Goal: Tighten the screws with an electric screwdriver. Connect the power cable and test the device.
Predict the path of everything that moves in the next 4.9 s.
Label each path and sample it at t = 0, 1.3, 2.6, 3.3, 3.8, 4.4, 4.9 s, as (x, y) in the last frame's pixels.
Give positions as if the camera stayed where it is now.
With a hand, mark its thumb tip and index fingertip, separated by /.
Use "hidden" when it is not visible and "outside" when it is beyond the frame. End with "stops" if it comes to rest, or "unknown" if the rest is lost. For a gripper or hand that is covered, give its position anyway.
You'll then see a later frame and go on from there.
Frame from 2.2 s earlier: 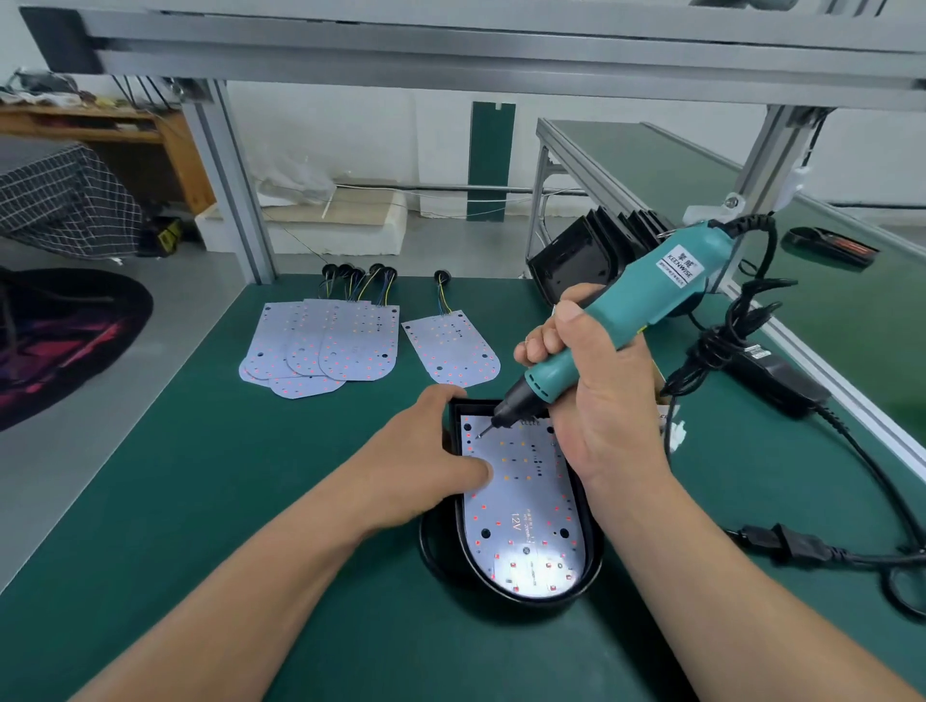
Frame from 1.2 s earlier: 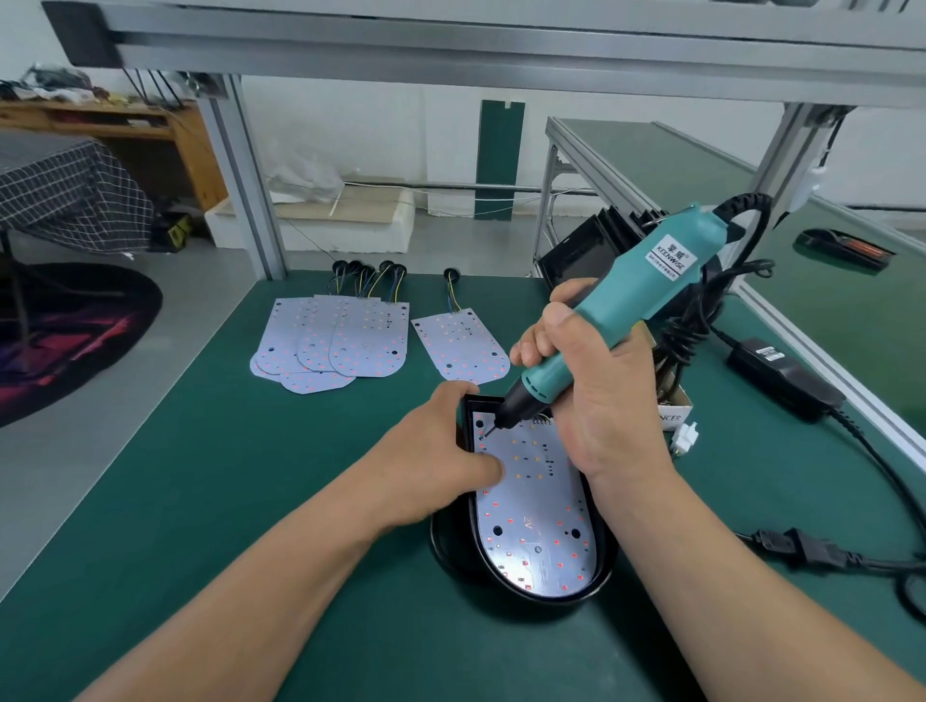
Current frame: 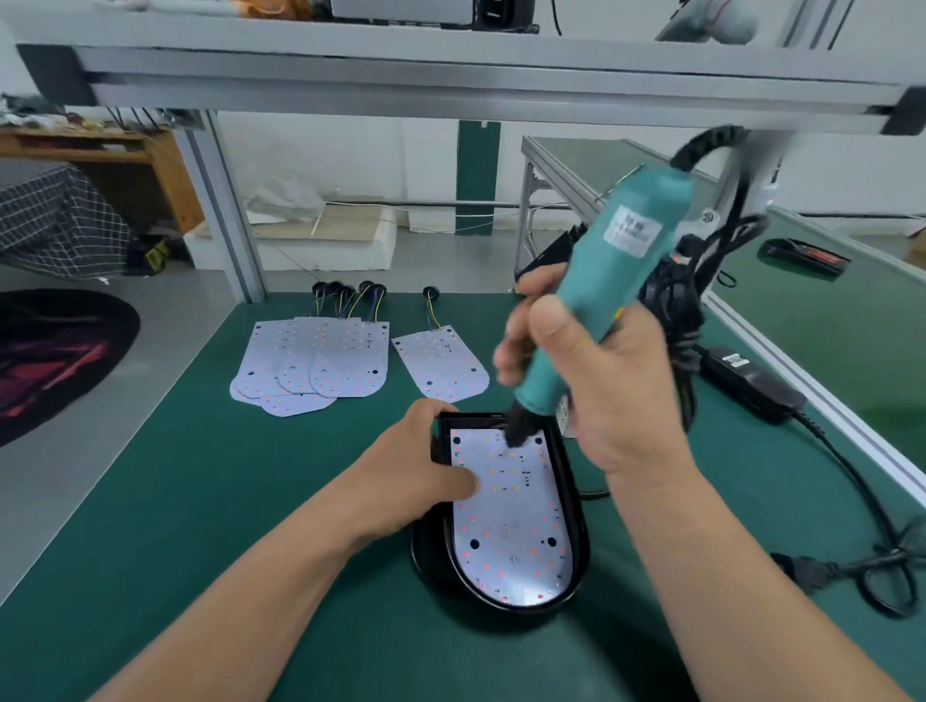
teal electric screwdriver: (596, 297) (725, 406) stops
black lamp housing with fitted LED board: (509, 510) (489, 496) (509, 410) outside outside hidden hidden
black plastic lamp housing: (551, 256) (551, 256) (551, 256) (551, 256) (551, 256) (551, 256) (556, 286)
left hand: (475, 482)/(467, 423) (467, 468)/(454, 406) (456, 379)/(452, 361) (444, 380)/(460, 371) (449, 390)/(472, 389) (476, 415)/(496, 435) (479, 412)/(495, 429)
right hand: (530, 300)/(524, 292) (592, 465)/(579, 453) (564, 380)/(543, 367) outside outside (641, 360)/(639, 373) (567, 273)/(591, 236)

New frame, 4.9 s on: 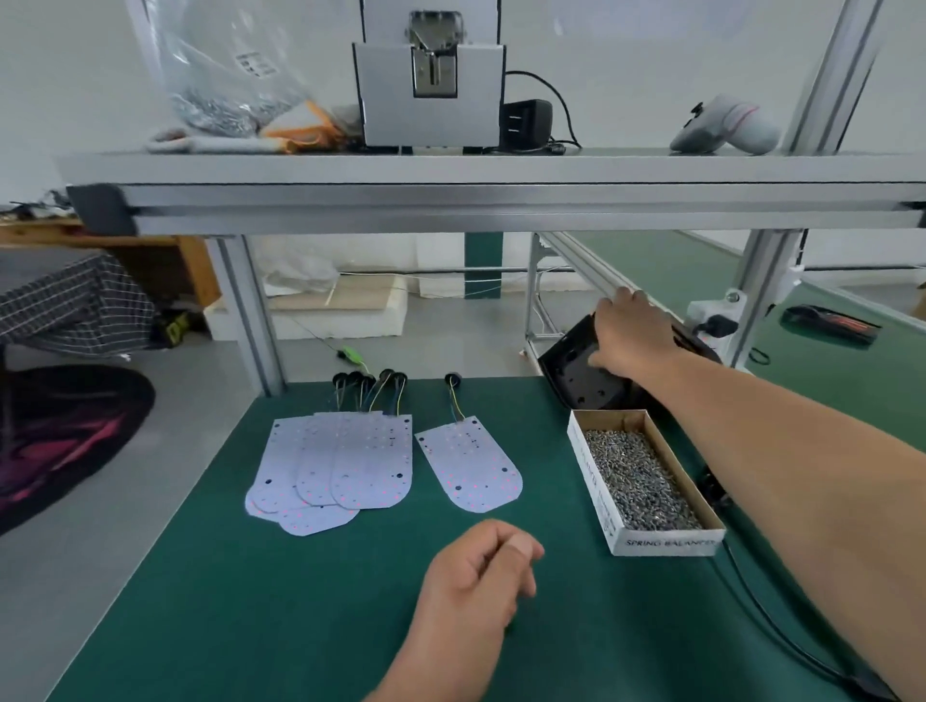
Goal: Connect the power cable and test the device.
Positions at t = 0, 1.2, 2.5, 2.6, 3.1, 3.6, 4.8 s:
black plastic lamp housing: (582, 371) (579, 455) (586, 673) stops
white LED board with cable: (469, 465) (469, 465) (486, 451) (490, 443) (487, 513) hidden (359, 696)
left hand: (523, 547)/(540, 561) (458, 503)/(458, 467) (483, 513)/(492, 521) (475, 508)/(477, 528) (488, 522)/(476, 452) (490, 551)/(492, 456) (420, 475)/(434, 492)
right hand: (593, 359)/(614, 320) (617, 437)/(612, 358) (499, 381)/(490, 379) (515, 371)/(506, 374) (524, 442)/(528, 438) (517, 501)/(505, 494) (518, 509)/(517, 512)

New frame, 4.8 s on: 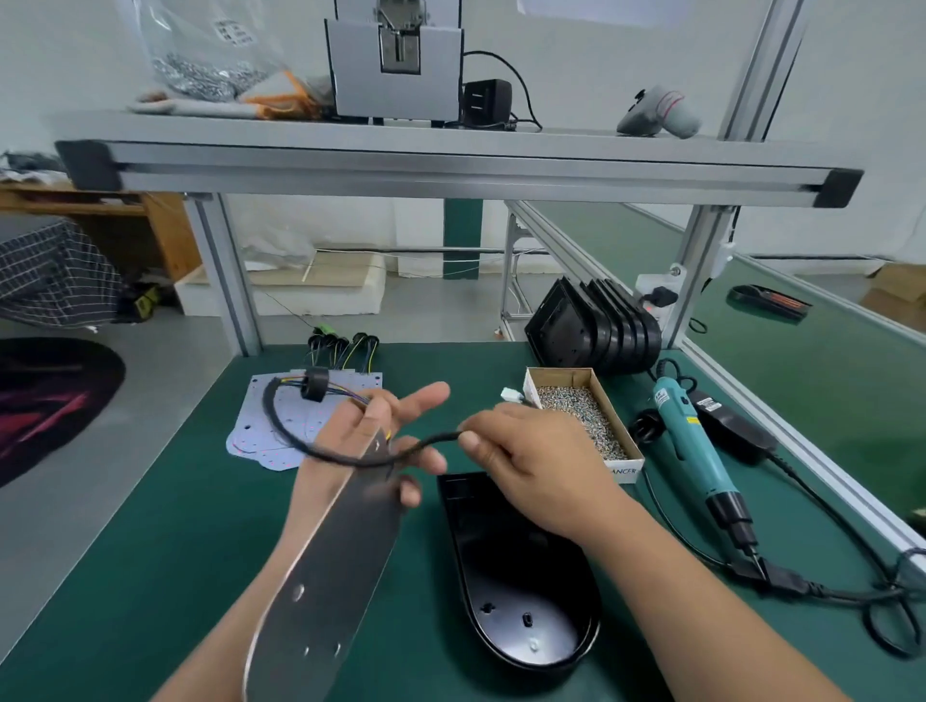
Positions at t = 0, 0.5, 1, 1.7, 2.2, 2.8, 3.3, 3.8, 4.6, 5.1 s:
black plastic lamp housing: (521, 569) (521, 569) (521, 569) (521, 569) (521, 569) (521, 569) (532, 554) (535, 529) (493, 495) (495, 484)
white LED board with cable: (330, 572) (337, 568) (346, 513) (457, 590) (442, 616) (429, 608) (426, 603) (431, 598) (446, 567) (424, 603)
left hand: (383, 400)/(395, 416) (373, 399)/(391, 401) (286, 386)/(311, 392) (434, 441)/(425, 477) (452, 469)/(425, 492) (460, 461)/(468, 467) (462, 453)/(453, 468) (455, 436)/(462, 446) (437, 415)/(383, 394) (474, 443)/(411, 480)
right hand: (466, 431)/(468, 439) (485, 437)/(477, 427) (558, 396)/(559, 397) (502, 457)/(506, 458) (495, 467)/(500, 468) (491, 468)/(497, 462) (491, 461)/(505, 459) (528, 415)/(518, 404) (483, 459)/(464, 453) (486, 449)/(470, 444)

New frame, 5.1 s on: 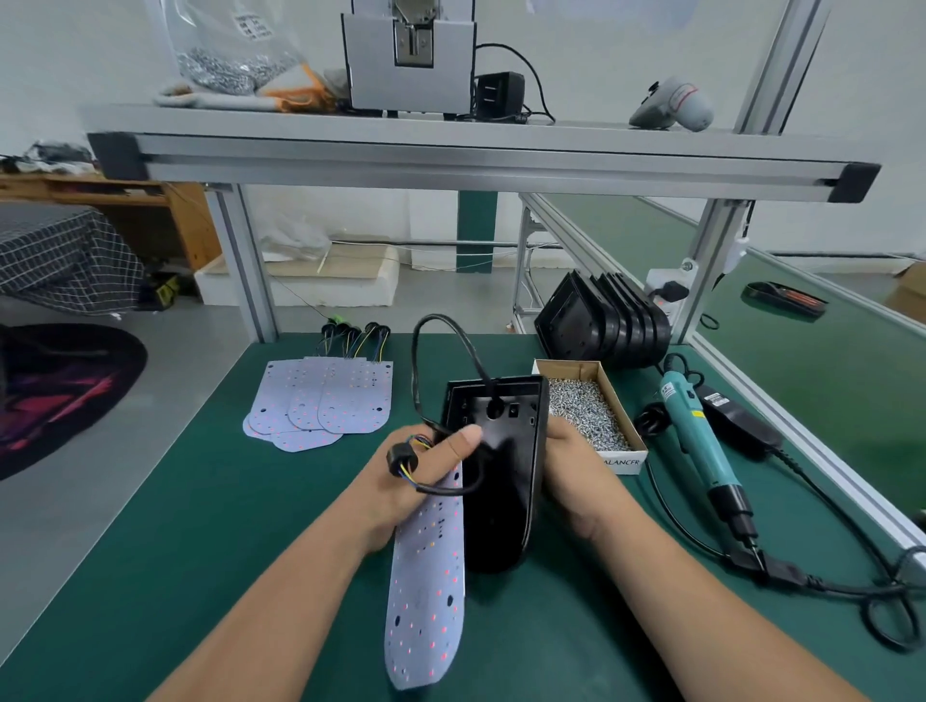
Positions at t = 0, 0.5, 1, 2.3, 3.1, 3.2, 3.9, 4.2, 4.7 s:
black plastic lamp housing: (499, 470) (451, 432) (497, 458) (392, 390) (449, 409) (456, 415) (469, 432) (466, 430) (480, 428)
white LED board with cable: (427, 579) (425, 555) (449, 583) (409, 497) (450, 517) (453, 518) (484, 536) (485, 528) (490, 516)
left hand: (478, 429)/(417, 463) (437, 399)/(431, 441) (476, 421)/(456, 454) (355, 371)/(372, 400) (407, 376)/(404, 415) (412, 382)/(401, 416) (448, 426)/(436, 409) (442, 431)/(440, 434) (443, 415)/(429, 370)
right hand: (491, 435)/(475, 431) (647, 382)/(634, 359) (508, 430)/(493, 406) (542, 388)/(538, 404) (501, 402)/(478, 382) (496, 405)/(467, 385) (497, 414)/(485, 441) (501, 408)/(505, 452) (527, 400)/(514, 414)

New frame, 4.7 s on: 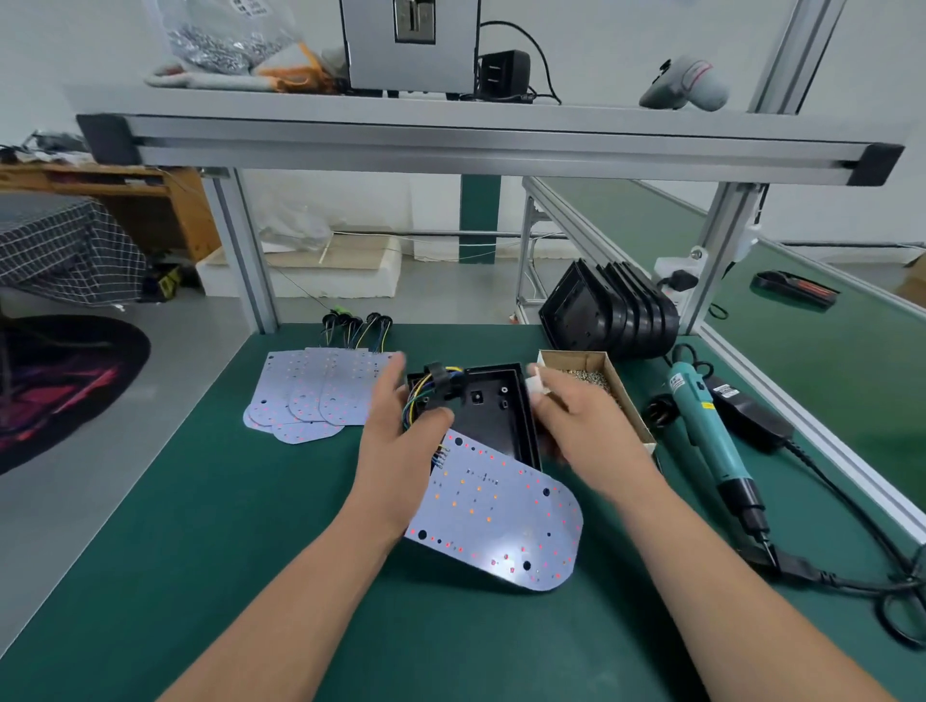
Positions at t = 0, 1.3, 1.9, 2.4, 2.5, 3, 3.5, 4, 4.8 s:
white LED board with cable: (495, 510) (531, 506) (550, 509) (554, 515) (554, 514) (560, 504) (569, 504) (572, 518) (575, 516)
left hand: (446, 407)/(432, 360) (496, 423)/(501, 386) (459, 400)/(477, 377) (465, 388)/(476, 387) (466, 387)/(475, 382) (445, 382)/(459, 378) (463, 413)/(468, 382) (462, 410)/(469, 389) (451, 403)/(461, 383)
right hand: (532, 391)/(519, 405) (514, 391)/(501, 344) (517, 366)/(500, 343) (488, 371)/(485, 352) (482, 370)/(486, 355) (497, 377)/(492, 360) (480, 402)/(474, 387) (471, 406)/(482, 386) (471, 393)/(477, 384)

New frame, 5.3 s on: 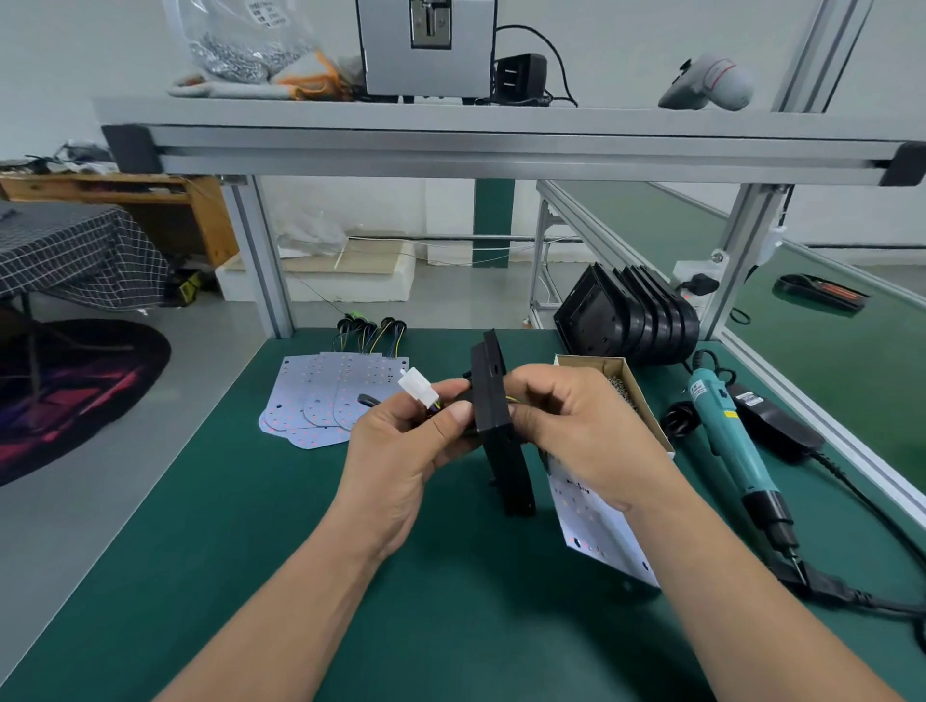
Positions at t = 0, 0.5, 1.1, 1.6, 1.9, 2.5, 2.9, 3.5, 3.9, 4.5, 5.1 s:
black plastic lamp housing: (501, 426) (513, 420) (500, 436) (511, 431) (515, 417) (503, 425) (542, 402) (569, 403) (564, 410) (529, 437) (507, 437)
white LED board with cable: (598, 524) (587, 522) (586, 509) (567, 507) (548, 532) (498, 515) (512, 470) (512, 450) (509, 442) (530, 438) (507, 443)
left hand: (470, 409)/(469, 388) (482, 410)/(484, 385) (465, 399)/(462, 387) (429, 388)/(433, 379) (453, 404)/(440, 383) (448, 400)/(470, 418) (477, 442)/(505, 436) (478, 416)/(475, 434) (487, 410)/(456, 431) (493, 436)/(510, 409) (481, 422)/(475, 399)
right hand: (488, 408)/(476, 401) (493, 408)/(512, 412) (532, 391)/(522, 359) (548, 367)/(526, 394) (556, 364)/(548, 415) (525, 407)/(517, 361) (512, 422)/(549, 343) (550, 382)/(560, 345) (518, 407)/(539, 376) (544, 398)/(561, 363) (535, 389)/(520, 408)

